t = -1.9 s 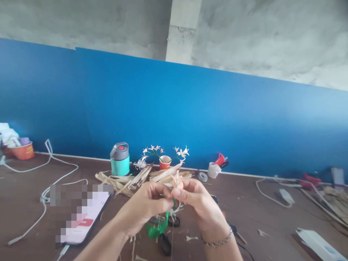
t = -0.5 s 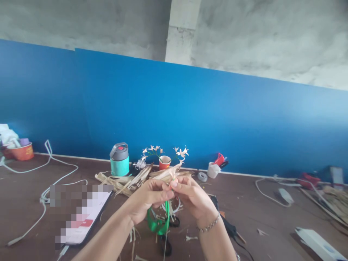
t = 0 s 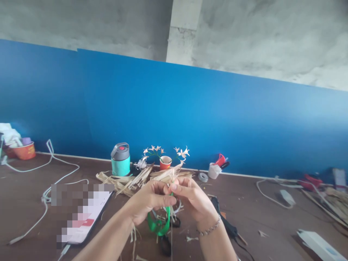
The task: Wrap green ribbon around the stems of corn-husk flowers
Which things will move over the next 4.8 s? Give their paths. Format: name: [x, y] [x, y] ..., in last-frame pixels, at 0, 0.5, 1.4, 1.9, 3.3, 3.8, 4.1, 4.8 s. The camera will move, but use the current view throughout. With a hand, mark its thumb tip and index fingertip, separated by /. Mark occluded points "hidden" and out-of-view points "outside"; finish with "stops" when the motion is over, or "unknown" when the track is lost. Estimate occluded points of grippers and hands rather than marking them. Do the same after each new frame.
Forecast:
left hand: [177, 200]/[169, 201] [174, 198]/[171, 200] [178, 199]/[170, 201] [173, 200]/[166, 202] [175, 199]/[171, 205] [176, 192]/[169, 200] [177, 188]/[171, 199] [179, 196]/[174, 201]

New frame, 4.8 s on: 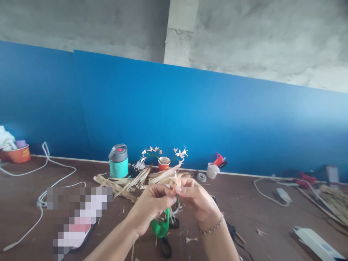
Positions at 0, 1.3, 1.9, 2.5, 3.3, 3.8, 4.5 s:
left hand: [178, 197]/[173, 202] [175, 197]/[172, 199] [173, 194]/[164, 197] [171, 197]/[167, 200] [170, 199]/[165, 201] [169, 197]/[165, 198] [168, 196]/[165, 196]
right hand: [176, 188]/[177, 194] [170, 189]/[172, 194] [169, 187]/[169, 192] [167, 188]/[171, 193] [167, 190]/[170, 196] [165, 189]/[168, 193] [172, 188]/[169, 191]

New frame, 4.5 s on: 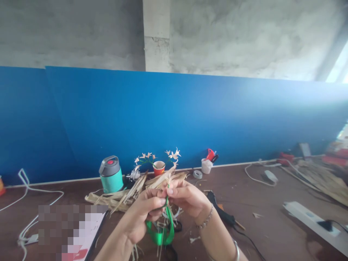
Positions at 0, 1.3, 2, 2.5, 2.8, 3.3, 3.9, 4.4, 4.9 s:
corn-husk flower sprig on wire stem: [168, 186] [170, 188] [168, 186] [168, 186] [166, 185] [168, 185] [167, 181] [166, 179] [163, 178]
green satin ribbon: [162, 233] [162, 234] [162, 233] [162, 234] [161, 233] [161, 234] [165, 233] [166, 219] [164, 216]
left hand: [166, 200]/[163, 201] [166, 207]/[165, 206] [166, 203]/[165, 204] [169, 202]/[160, 205] [168, 203]/[160, 203] [169, 205]/[165, 204] [170, 206]/[167, 211] [170, 201]/[170, 200] [167, 190]/[168, 192]
right hand: [168, 191]/[165, 194] [168, 197]/[170, 201] [162, 194]/[173, 197] [163, 192]/[165, 198] [167, 193]/[167, 197] [166, 196]/[169, 199] [166, 192]/[169, 198] [163, 189]/[166, 195] [160, 185]/[161, 192]

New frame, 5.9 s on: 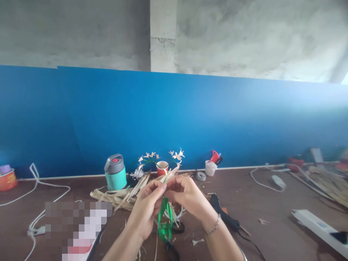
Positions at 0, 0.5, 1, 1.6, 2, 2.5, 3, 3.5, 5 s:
corn-husk flower sprig on wire stem: [166, 178] [165, 177] [143, 163] [128, 187] [133, 188] [155, 176] [159, 180] stops
green satin ribbon: [165, 220] [164, 224] [160, 191] [143, 243] [138, 230] [152, 214] [152, 215] stops
left hand: [166, 184]/[161, 191] [164, 183]/[161, 190] [144, 173]/[143, 177] [128, 198]/[124, 206] [131, 204]/[129, 214] [150, 185]/[148, 192] [151, 189]/[152, 189] [153, 190]/[154, 191] [151, 188]/[150, 193]
right hand: [164, 194]/[165, 190] [164, 193]/[164, 193] [162, 198]/[167, 204] [165, 215]/[167, 228] [147, 203]/[148, 211] [158, 188]/[158, 192] [164, 187]/[157, 190] [163, 187]/[157, 192] unknown

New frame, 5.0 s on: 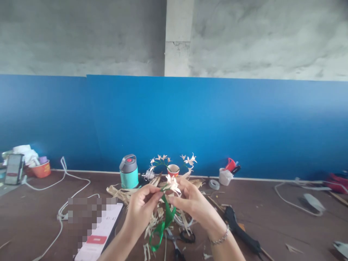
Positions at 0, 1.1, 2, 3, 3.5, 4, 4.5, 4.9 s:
corn-husk flower sprig on wire stem: [172, 185] [167, 181] [173, 185] [175, 188] [165, 180] [162, 179] [168, 180] [168, 183]
green satin ribbon: [165, 220] [167, 225] [167, 225] [170, 226] [166, 222] [168, 222] [171, 220] [169, 224]
left hand: [162, 192]/[162, 197] [163, 192]/[160, 200] [164, 194]/[161, 201] [168, 199]/[167, 207] [161, 198]/[163, 202] [160, 196]/[159, 200] [164, 196]/[160, 200] [167, 196]/[163, 208]

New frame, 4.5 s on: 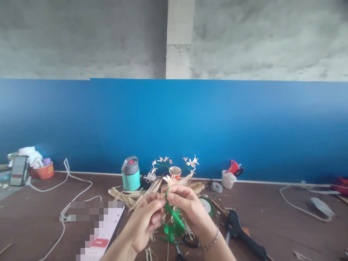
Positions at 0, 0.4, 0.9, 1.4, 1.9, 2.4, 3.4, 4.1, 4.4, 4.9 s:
corn-husk flower sprig on wire stem: [170, 183] [171, 185] [172, 186] [172, 186] [174, 186] [172, 187] [167, 181] [171, 187] [162, 179] [166, 180]
green satin ribbon: [173, 223] [171, 227] [171, 226] [168, 229] [175, 229] [169, 228] [173, 220] [170, 228] [173, 224] [173, 221]
left hand: [166, 198]/[162, 203] [170, 199]/[165, 211] [165, 200]/[164, 205] [163, 200]/[162, 208] [169, 203]/[163, 210] [161, 202]/[161, 209] [163, 196]/[159, 203] [164, 202]/[164, 210] [162, 195]/[162, 204] [162, 196]/[161, 205]
right hand: [169, 196]/[168, 196] [167, 194]/[170, 202] [166, 193]/[170, 200] [165, 191]/[170, 200] [169, 197]/[170, 201] [164, 194]/[168, 199] [168, 194]/[164, 189] [165, 195]/[167, 198] [165, 195]/[164, 195] [167, 195]/[167, 200]

